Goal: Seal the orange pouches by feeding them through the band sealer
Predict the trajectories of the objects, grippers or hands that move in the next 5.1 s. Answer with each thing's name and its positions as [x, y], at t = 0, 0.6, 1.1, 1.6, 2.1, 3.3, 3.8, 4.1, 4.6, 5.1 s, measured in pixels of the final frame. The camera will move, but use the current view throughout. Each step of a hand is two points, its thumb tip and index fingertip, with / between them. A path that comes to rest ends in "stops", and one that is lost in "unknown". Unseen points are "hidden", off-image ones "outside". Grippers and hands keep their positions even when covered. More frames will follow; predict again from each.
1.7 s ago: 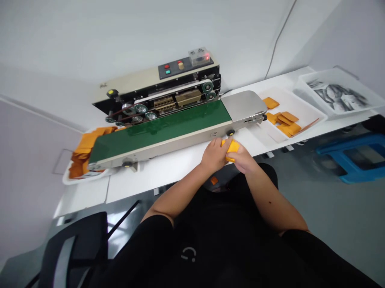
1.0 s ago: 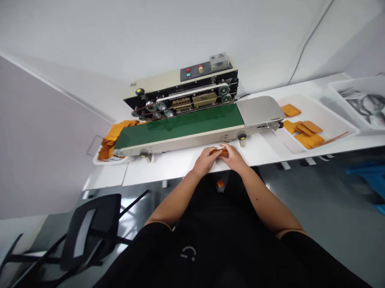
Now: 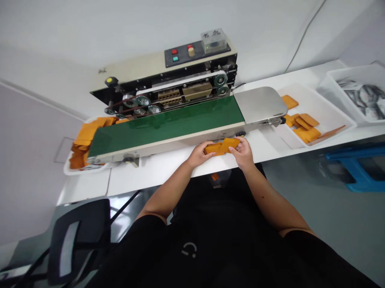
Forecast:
orange pouch: [230, 144] [236, 148] [244, 139] [242, 91] [229, 88] [177, 105] stops
orange pouch: hidden hidden hidden hidden hidden hidden hidden [231, 144] [228, 148] [241, 97]
right hand: [229, 148]/[234, 140] [235, 150]/[242, 142] [243, 144]/[255, 134] [240, 101]/[245, 90] [228, 94]/[231, 88] [222, 152]/[221, 149] [226, 151]/[226, 143] [229, 145]/[231, 135] [229, 147]/[233, 144] [246, 102]/[250, 101]

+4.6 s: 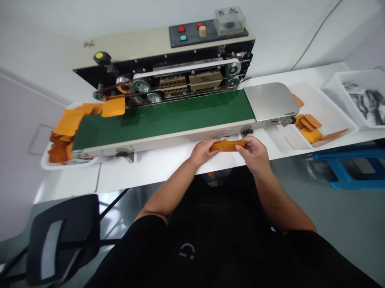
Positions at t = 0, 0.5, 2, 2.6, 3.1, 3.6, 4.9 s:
orange pouch: [234, 146] [256, 91] [195, 92] [195, 92] [195, 92] [195, 92] hidden
orange pouch: hidden hidden hidden [258, 108] [246, 81] [91, 111] [91, 111]
left hand: [218, 150]/[219, 142] [219, 150]/[220, 142] [218, 148]/[219, 144] [219, 150]/[218, 145] [220, 151]/[219, 145] [219, 151]/[218, 146] [220, 150]/[214, 148]
right hand: [236, 145]/[240, 142] [260, 97]/[264, 96] [227, 147]/[227, 140] [261, 112]/[267, 114] [259, 87]/[260, 82] [242, 94]/[241, 93] [261, 118]/[266, 120]

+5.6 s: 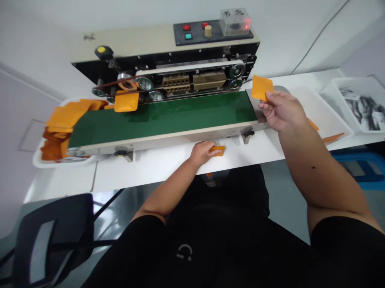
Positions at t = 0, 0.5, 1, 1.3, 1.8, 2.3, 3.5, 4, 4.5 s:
orange pouch: [262, 88] [243, 84] [217, 90] [217, 90] [217, 90] [217, 90] [217, 90] hidden hidden
orange pouch: hidden hidden hidden hidden [229, 142] [260, 128] [81, 113] stops
right hand: [262, 90]/[268, 95] [246, 86]/[247, 87] unknown

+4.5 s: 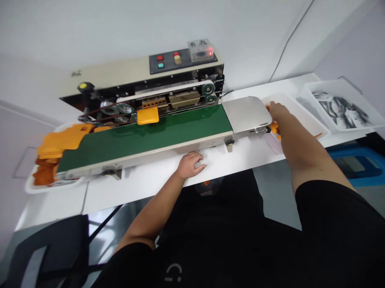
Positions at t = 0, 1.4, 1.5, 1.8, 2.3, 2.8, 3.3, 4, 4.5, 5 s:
stack of orange pouches: [269, 108] [208, 157] stops
orange pouch: hidden hidden hidden [210, 156] [212, 159] [231, 105] [208, 104] [72, 143] stops
left hand: [206, 165]/[202, 162] [206, 161]/[207, 149] [206, 161]/[206, 149] [207, 162]/[206, 149] [207, 162]/[209, 153] [207, 162]/[209, 152] [208, 162]/[210, 153] [207, 162]/[205, 149] [206, 162]/[206, 149] [205, 159]/[205, 155]
right hand: [267, 112]/[272, 107] [210, 158]/[214, 153] [211, 158]/[215, 153] [214, 156]/[220, 150] [216, 159]/[218, 156] [242, 101]/[245, 104] [216, 103]/[219, 101] [208, 162]/[210, 152] [219, 153]/[221, 154] [221, 153]/[224, 151]

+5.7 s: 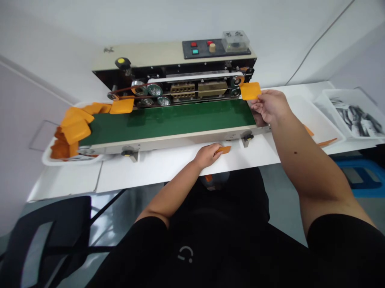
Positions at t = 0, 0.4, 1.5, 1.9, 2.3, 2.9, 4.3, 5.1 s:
orange pouch: [236, 110] [235, 93] [182, 99] [182, 99] [182, 99] [182, 99] hidden hidden
orange pouch: hidden hidden [228, 150] [220, 152] [225, 149] [262, 93] [124, 109] [124, 109]
left hand: [221, 153]/[222, 149] [221, 153]/[222, 149] [222, 153]/[220, 151] [223, 153]/[220, 152] [224, 154]/[217, 155] [224, 155]/[222, 153] stops

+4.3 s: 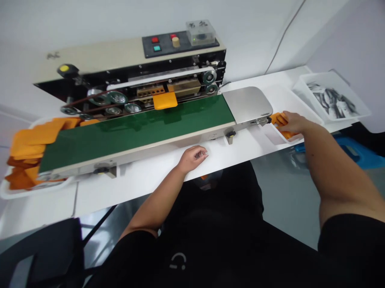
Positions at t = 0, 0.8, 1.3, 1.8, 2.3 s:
stack of orange pouches: hidden hidden [223, 151] [207, 150] [210, 150]
left hand: [207, 155]/[206, 154] [205, 153]/[204, 154] [211, 165]/[209, 149] [208, 156]/[204, 145] [208, 157]/[203, 146]

